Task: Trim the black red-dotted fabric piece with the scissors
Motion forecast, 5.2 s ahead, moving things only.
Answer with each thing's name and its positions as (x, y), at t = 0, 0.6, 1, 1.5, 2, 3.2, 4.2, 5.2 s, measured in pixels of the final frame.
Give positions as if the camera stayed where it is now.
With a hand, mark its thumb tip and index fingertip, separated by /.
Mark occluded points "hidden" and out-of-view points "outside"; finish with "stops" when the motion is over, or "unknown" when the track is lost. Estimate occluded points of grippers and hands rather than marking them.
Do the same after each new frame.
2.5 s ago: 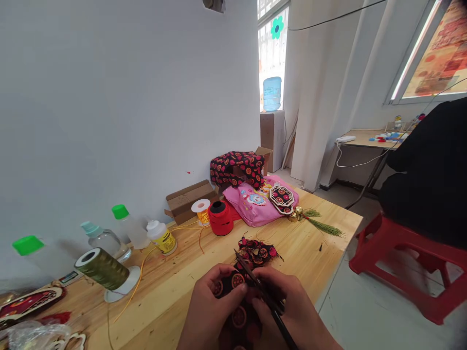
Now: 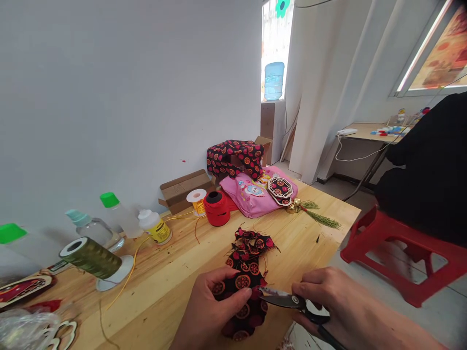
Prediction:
black scissors: (303, 307) (303, 305) (303, 304) (312, 302) (327, 294) (293, 288) (311, 289) (294, 316)
flower-shaped piece covered in black red-dotted fabric: (241, 305) (242, 306) (242, 307) (241, 313) (234, 314) (210, 309) (219, 268) (220, 268)
left hand: (253, 286)/(248, 285) (256, 287)/(251, 288) (254, 286)/(248, 285) (256, 295)/(250, 287) (243, 287)/(244, 272) (235, 289)/(237, 283) (236, 272)/(222, 244) (238, 274)/(224, 247)
right hand: (305, 312)/(304, 318) (302, 309)/(303, 315) (299, 305)/(301, 312) (301, 298)/(303, 303) (309, 310)/(313, 298) (256, 287)/(260, 239) (284, 271)/(271, 260) (263, 308)/(295, 325)

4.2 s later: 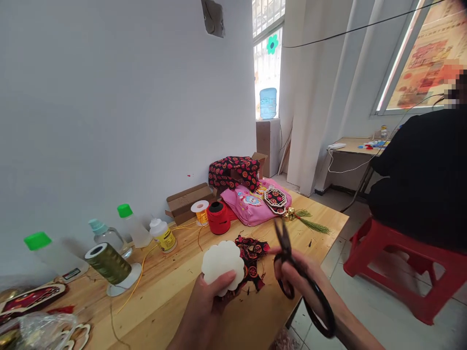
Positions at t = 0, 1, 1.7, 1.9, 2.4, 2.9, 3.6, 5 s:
black scissors: (299, 277) (286, 302) (287, 289) (290, 283) (288, 280) (288, 277) (279, 273) (278, 283)
left hand: (237, 269)/(225, 248) (239, 268)/(227, 249) (236, 266)/(230, 252) (235, 264)/(229, 252) (233, 261)/(228, 250) (234, 260)/(234, 257) (234, 259)/(233, 258) (233, 262)/(233, 263)
right hand: (276, 263)/(267, 257) (260, 296)/(287, 311) (262, 290)/(291, 295) (265, 286)/(279, 295) (270, 290)/(267, 286) (271, 285)/(269, 283) (261, 281)/(279, 280) (262, 294)/(272, 300)

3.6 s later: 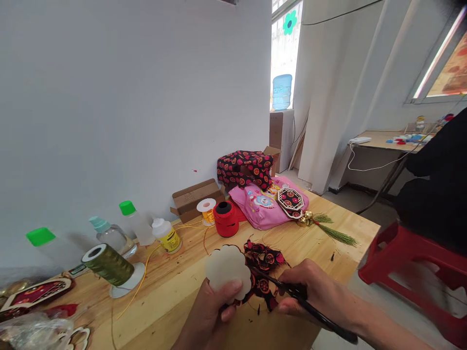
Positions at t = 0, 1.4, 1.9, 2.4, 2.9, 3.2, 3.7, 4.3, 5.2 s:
black scissors: (299, 298) (299, 315) (296, 314) (295, 314) (293, 310) (302, 294) (314, 259) (311, 258) (260, 268)
left hand: (243, 276)/(242, 272) (242, 281)/(242, 278) (243, 281)/(242, 278) (244, 282)/(243, 272) (242, 278)/(238, 266) (235, 271)/(230, 256) (222, 271)/(226, 266) (216, 280)/(204, 286) (202, 255)/(225, 276)
right hand: (276, 309)/(298, 306) (281, 336)/(289, 332) (274, 327)/(298, 328) (272, 323)/(299, 326) (270, 319)/(298, 319) (280, 271)/(279, 298) (315, 231)/(294, 251) (309, 235)/(290, 235) (235, 258)/(244, 243)

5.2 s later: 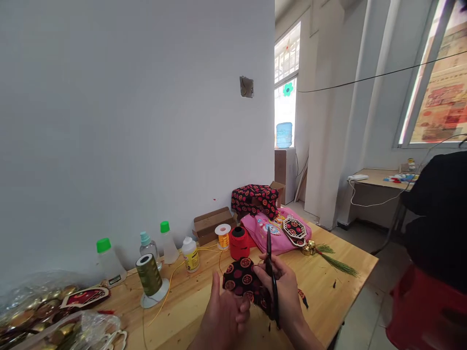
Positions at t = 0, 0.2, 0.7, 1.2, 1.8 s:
black scissors: (271, 277) (277, 281) (279, 295) (269, 301) (270, 303)
flower-shaped piece covered in black red-dotted fabric: (242, 280) (246, 278) (224, 281) (222, 279) (227, 283)
left hand: (224, 268)/(244, 287) (248, 283)/(246, 279) (232, 286)/(233, 266) (231, 287)/(234, 266) (231, 278)/(228, 271)
right hand: (254, 266)/(259, 258) (259, 270)/(265, 262) (277, 275)/(266, 271) (257, 302)/(255, 288) (267, 295)/(250, 282)

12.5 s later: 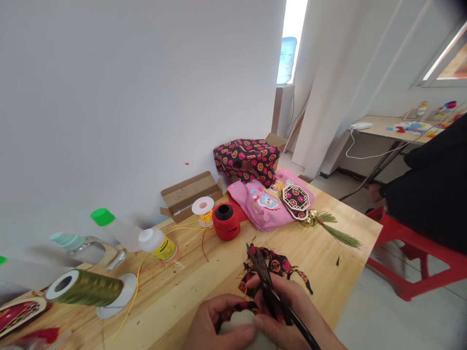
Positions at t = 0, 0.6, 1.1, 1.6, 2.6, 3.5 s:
black scissors: (276, 297) (288, 316) (289, 321) (288, 317) (297, 307) (297, 312)
right hand: (250, 325)/(248, 290) outside/(276, 309) outside/(293, 335) (283, 346)/(302, 337) (291, 331)/(294, 310) outside/(295, 322)

